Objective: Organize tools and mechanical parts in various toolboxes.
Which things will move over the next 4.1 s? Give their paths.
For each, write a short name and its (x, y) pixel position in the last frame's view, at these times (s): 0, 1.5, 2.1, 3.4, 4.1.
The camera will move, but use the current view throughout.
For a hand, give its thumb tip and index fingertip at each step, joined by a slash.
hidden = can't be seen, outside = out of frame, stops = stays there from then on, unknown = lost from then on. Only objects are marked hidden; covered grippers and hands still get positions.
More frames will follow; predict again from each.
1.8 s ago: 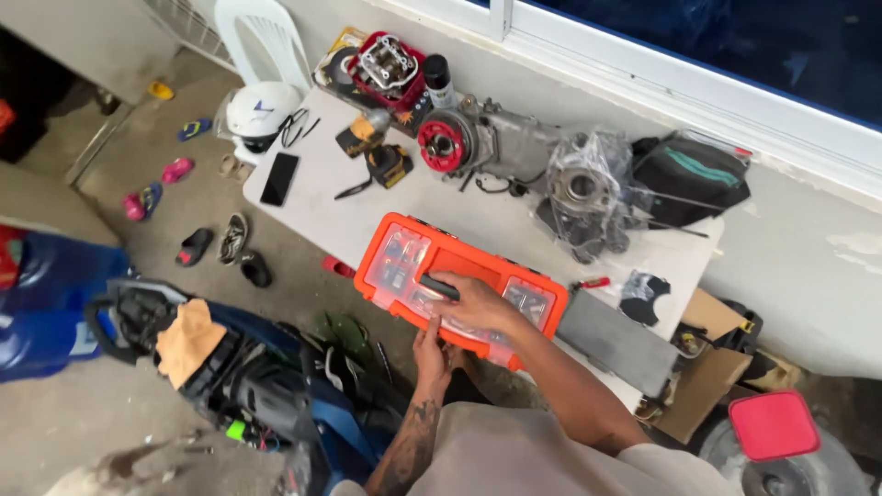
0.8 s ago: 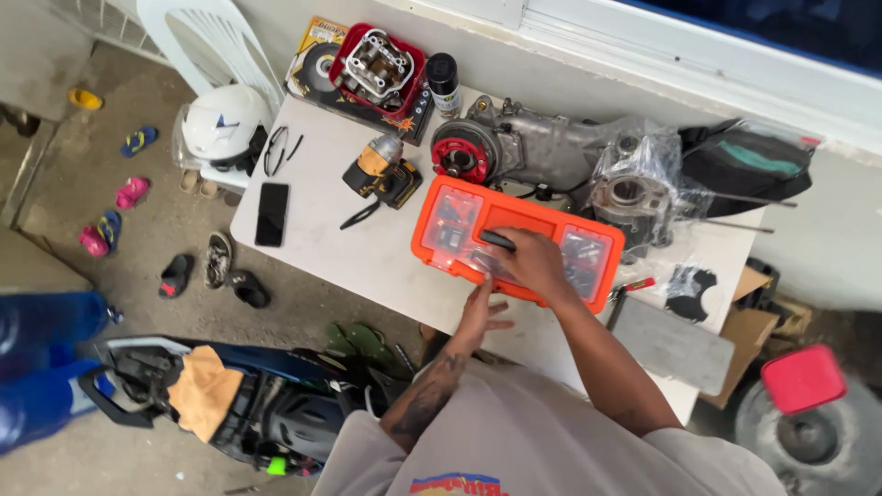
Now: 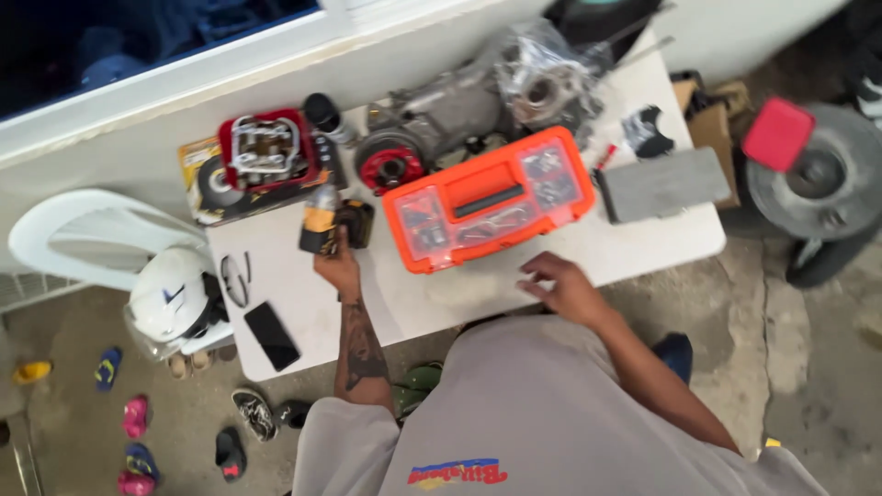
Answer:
black Keelat tool case: (685, 85) (685, 85) (685, 85) (705, 40) (709, 25)
left hand: (347, 227)/(334, 224) (800, 156)/(785, 131) (791, 67)/(782, 52) (704, 38)/(697, 28) (714, 32)/(707, 27)
right hand: (522, 286)/(524, 272) (783, 184)/(776, 185) (737, 44)/(742, 43) (693, 43)/(705, 49) (700, 33)/(712, 33)

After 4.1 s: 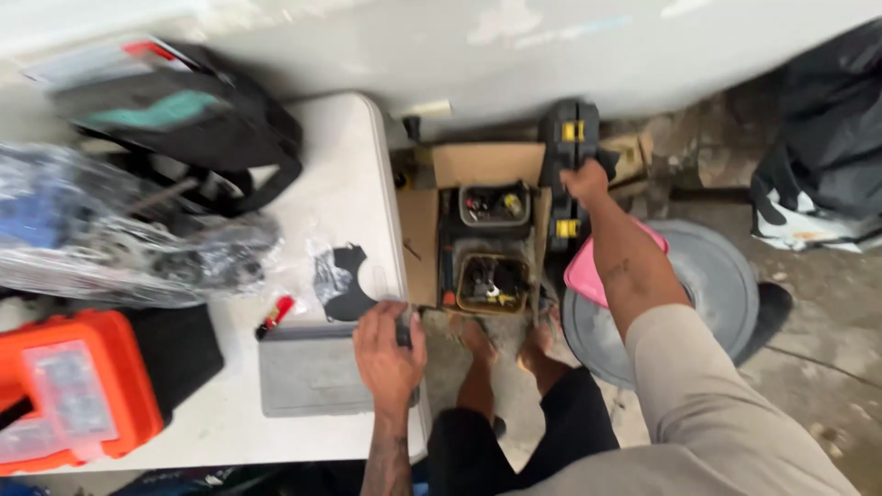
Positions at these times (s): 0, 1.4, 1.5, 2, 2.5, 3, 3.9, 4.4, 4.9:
black Keelat tool case: (571, 176) (592, 197) (597, 197) (647, 184) (683, 214) (647, 381) (380, 471) (369, 483) (363, 481)
gray socket set case: (324, 372) (324, 372) (324, 372) (324, 372) (324, 372) (362, 399) outside stops
flat black cover plate: (346, 284) (346, 284) (346, 284) (346, 284) (346, 284) (346, 284) (346, 284) (388, 254) (364, 251)
left hand: (418, 318)/(406, 309) (411, 326)/(403, 320) (411, 327)/(403, 321) (407, 325)/(400, 322) (405, 323)/(388, 317) (422, 476)/(394, 403) (272, 449)/(269, 426) (308, 358)/(305, 311) (309, 346)/(308, 291)
right hand: (563, 180)/(580, 181) (591, 192)/(600, 198) (593, 190)/(606, 196) (663, 160)/(660, 162) (715, 218)/(719, 223) (648, 444)/(669, 427) outside outside outside

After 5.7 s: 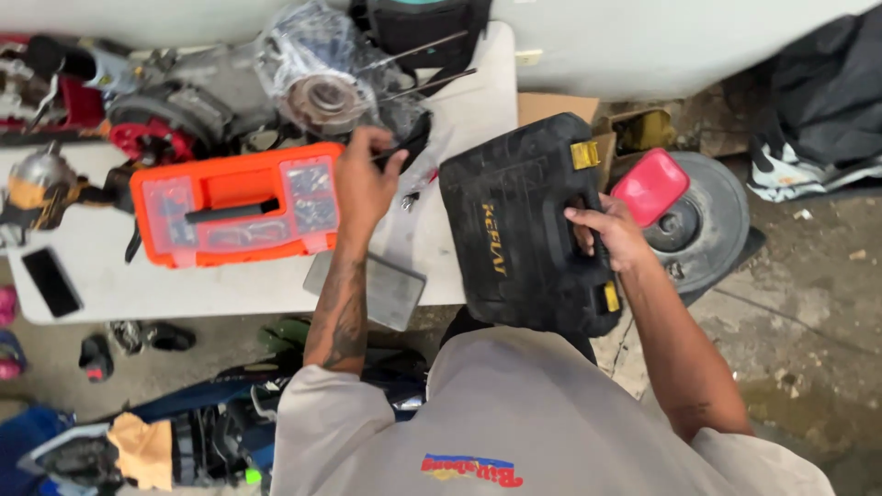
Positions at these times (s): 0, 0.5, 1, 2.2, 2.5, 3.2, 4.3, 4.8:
black Keelat tool case: (529, 227) (485, 255) (528, 234) (494, 201) (490, 208) (498, 204) (540, 193) (540, 193)
flat black cover plate: (408, 141) (370, 199) (484, 220) (582, 190) (599, 185) (583, 191) (571, 219) (571, 219)
left hand: (404, 153)/(385, 140) (358, 202)/(336, 195) (477, 222)/(457, 214) (554, 274)/(551, 278) (557, 271)/(551, 271) (573, 263)/(560, 258) (612, 251)/(607, 243) (607, 444)/(602, 435)
right hand: (569, 212)/(577, 215) (538, 229)/(544, 242) (558, 214)/(558, 220) (596, 194)/(600, 191) (605, 190)/(609, 190) (592, 210)/(596, 211) (646, 233)/(635, 234) outside/(737, 492)

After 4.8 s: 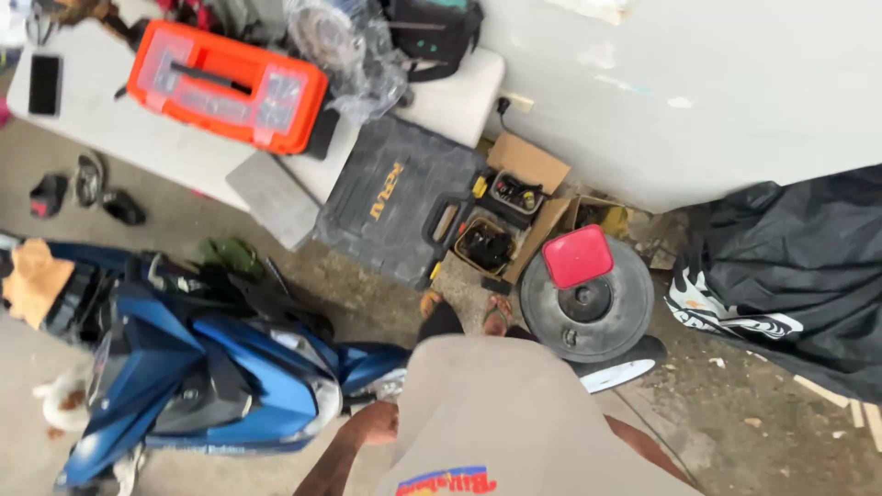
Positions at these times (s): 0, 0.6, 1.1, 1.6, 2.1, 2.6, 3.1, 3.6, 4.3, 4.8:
orange toolbox: (227, 87) (227, 87) (227, 87) (234, 31) (253, 55) (97, 101) (37, 113) (6, 23) outside outside
yellow and black impact driver: (80, 14) (80, 14) (80, 14) (80, 14) (80, 14) (80, 14) (80, 14) outside outside outside
left hand: (400, 431)/(403, 422) (328, 400)/(338, 389) (298, 161)/(279, 100) (140, 11)/outside (162, 15)/(171, 44) (48, 147)/(77, 155) outside/(41, 191) (2, 110)/(50, 135) outside/(42, 101) (200, 135)/(213, 134)
right hand: outside/(426, 487) (549, 424)/(546, 409) (357, 175)/(367, 142) (316, 84)/(337, 81) (297, 40)/(321, 54) (136, 45)/(169, 43) (81, 29)/(90, 34) (104, 15)/outside (136, 17)/outside (161, 84)/(176, 56)

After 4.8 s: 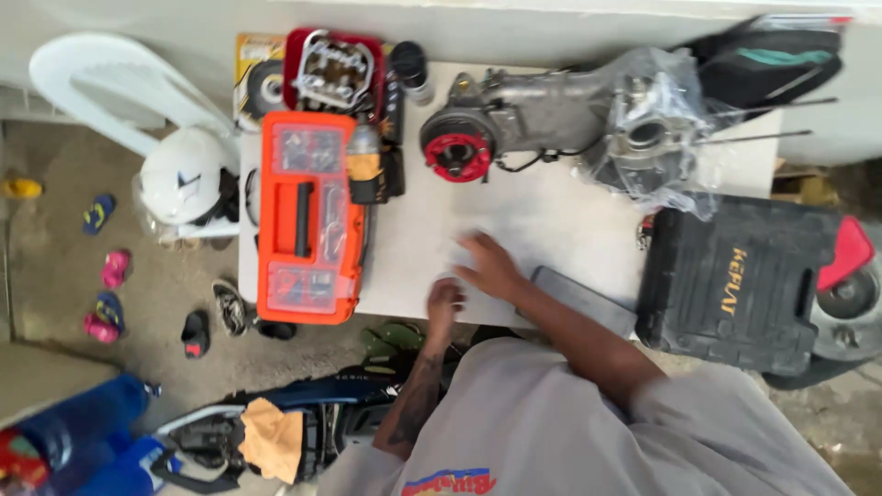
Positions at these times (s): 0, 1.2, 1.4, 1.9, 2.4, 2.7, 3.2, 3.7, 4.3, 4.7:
gray socket set case: (584, 303) (570, 285) (534, 292) (439, 301) (503, 283) (507, 278) (510, 230) (505, 221) (507, 233) (507, 233)
chrome ratchet wrench: hidden hidden hidden hidden hidden (490, 279) (490, 279) (488, 261) (511, 265) (568, 254)
left hand: (449, 288)/(452, 281) (519, 265)/(500, 262) (468, 283)/(457, 276) (398, 313)/(382, 305) (469, 281)/(447, 279) (449, 236)/(446, 241) (462, 253)/(443, 238) (461, 259)/(442, 238) (442, 234)/(444, 226) (501, 263)/(498, 249)
right hand: (457, 265)/(464, 232) (593, 323)/(582, 245) (564, 316)/(581, 233) (489, 299)/(484, 259) (536, 290)/(560, 277) (562, 256)/(589, 229) (543, 214)/(550, 198) (509, 281)/(509, 267) (543, 271)/(530, 264) (558, 259)/(560, 272)

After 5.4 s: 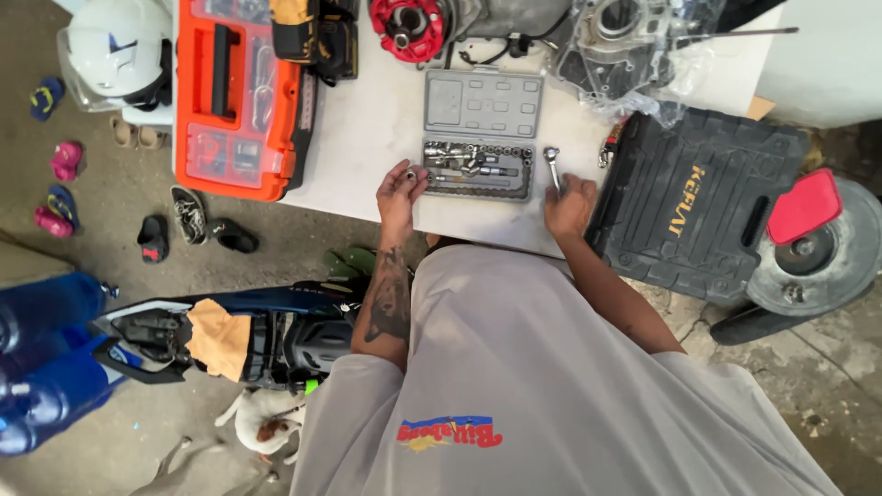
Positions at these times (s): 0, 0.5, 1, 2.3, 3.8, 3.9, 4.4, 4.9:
chrome ratchet wrench: (554, 171) (552, 201) stops
small metal socket: (412, 175) (418, 202) (426, 202) hidden hidden hidden hidden hidden
left hand: (411, 178)/(409, 162) (415, 191)/(424, 182) (423, 180)/(435, 186) (470, 185)/(468, 182) (456, 184)/(453, 172) (454, 181)/(451, 172) (432, 175)/(435, 172) (449, 183)/(457, 182)
right hand: (550, 189)/(559, 178) (452, 187)/(448, 170) (481, 177)/(487, 166) (489, 201)/(502, 193) (470, 201)/(472, 185) (462, 198)/(464, 181) (462, 189)/(467, 177) (536, 215)/(543, 211)

